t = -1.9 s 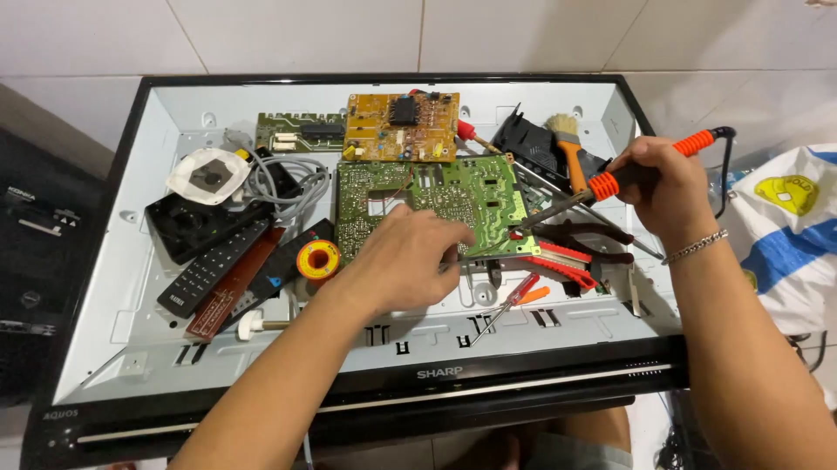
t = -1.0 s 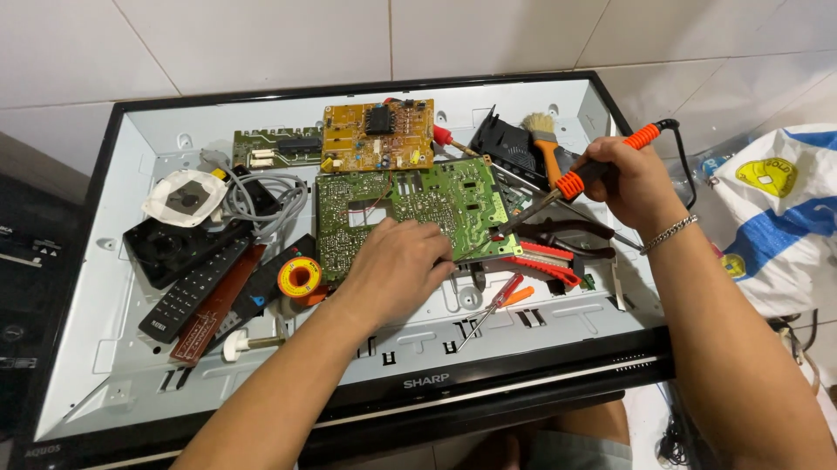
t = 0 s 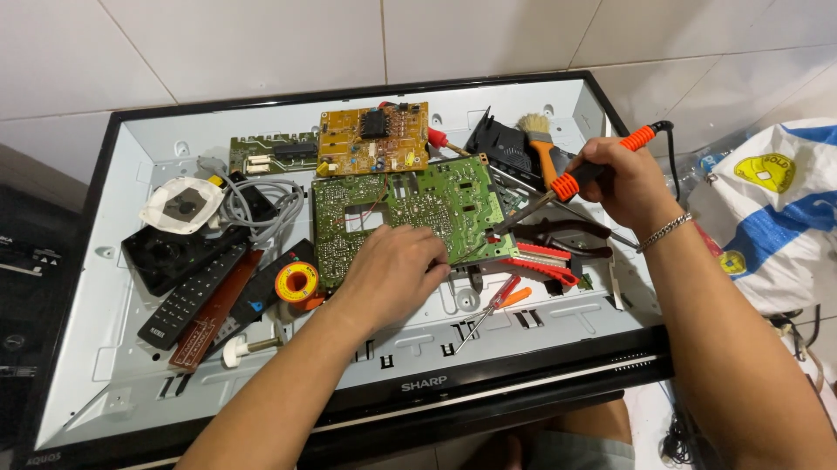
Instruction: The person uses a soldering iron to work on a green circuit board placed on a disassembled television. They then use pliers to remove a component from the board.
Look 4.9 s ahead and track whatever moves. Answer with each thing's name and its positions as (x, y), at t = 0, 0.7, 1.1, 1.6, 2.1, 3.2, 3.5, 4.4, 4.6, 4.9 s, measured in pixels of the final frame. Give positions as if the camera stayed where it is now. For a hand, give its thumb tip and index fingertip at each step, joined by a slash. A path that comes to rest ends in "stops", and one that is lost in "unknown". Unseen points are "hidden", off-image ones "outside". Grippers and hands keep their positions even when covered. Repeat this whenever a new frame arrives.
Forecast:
orange-handled soldering iron: (586, 171) (594, 182) stops
right hand: (589, 154)/(576, 166) (598, 177)/(577, 174) (599, 184)/(581, 175) stops

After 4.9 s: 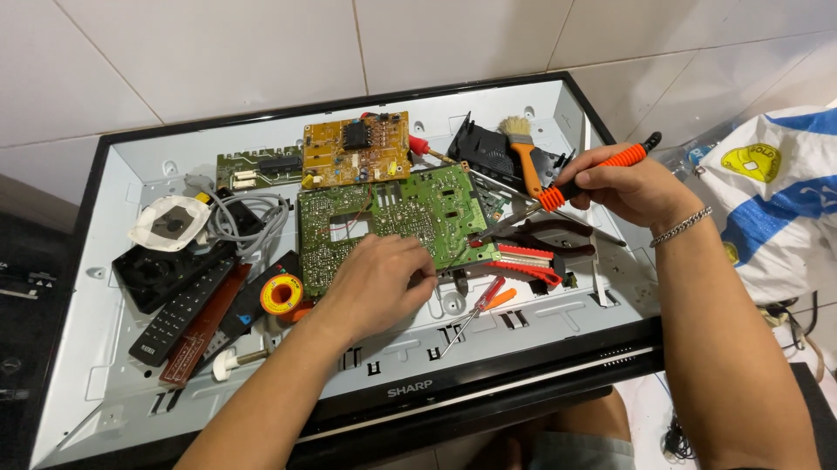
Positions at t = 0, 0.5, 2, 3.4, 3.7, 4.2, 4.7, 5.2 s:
orange-handled soldering iron: (574, 187) (575, 187) (586, 170) (558, 170) (547, 171) (540, 174) (528, 183) (518, 193)
left hand: (439, 281)/(431, 282) (440, 279)/(432, 277) (440, 273)/(436, 267) (313, 268)/(281, 258) (291, 303)/(286, 271) (303, 325)/(290, 286) (374, 280)/(336, 221) (401, 288)/(365, 208)
right hand: (577, 182)/(563, 180) (580, 182)/(565, 179) (595, 161)/(579, 163) (572, 161)/(550, 159) (557, 160)/(538, 162) (550, 162)/(531, 165) (536, 179)/(521, 175) (521, 184)/(509, 186)

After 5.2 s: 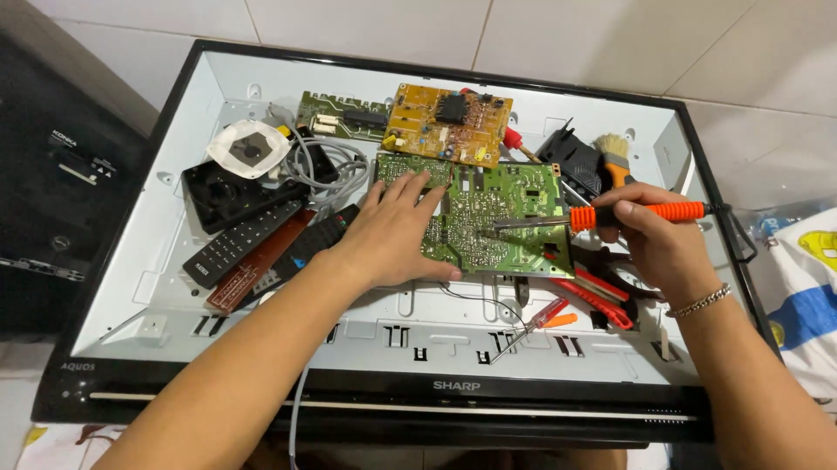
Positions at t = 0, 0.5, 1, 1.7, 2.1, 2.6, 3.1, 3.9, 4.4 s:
orange-handled soldering iron: (608, 215) (610, 220) (608, 221) (611, 217) (582, 227) (573, 234) (570, 237) (528, 316) (525, 318)
right hand: (615, 208)/(600, 206) (615, 208)/(601, 212) (614, 211)/(600, 213) (621, 206)/(604, 207) (592, 228)/(577, 216) (583, 238)/(565, 223) (578, 244)/(563, 225) (514, 335)/(518, 309) (511, 333)/(517, 312)

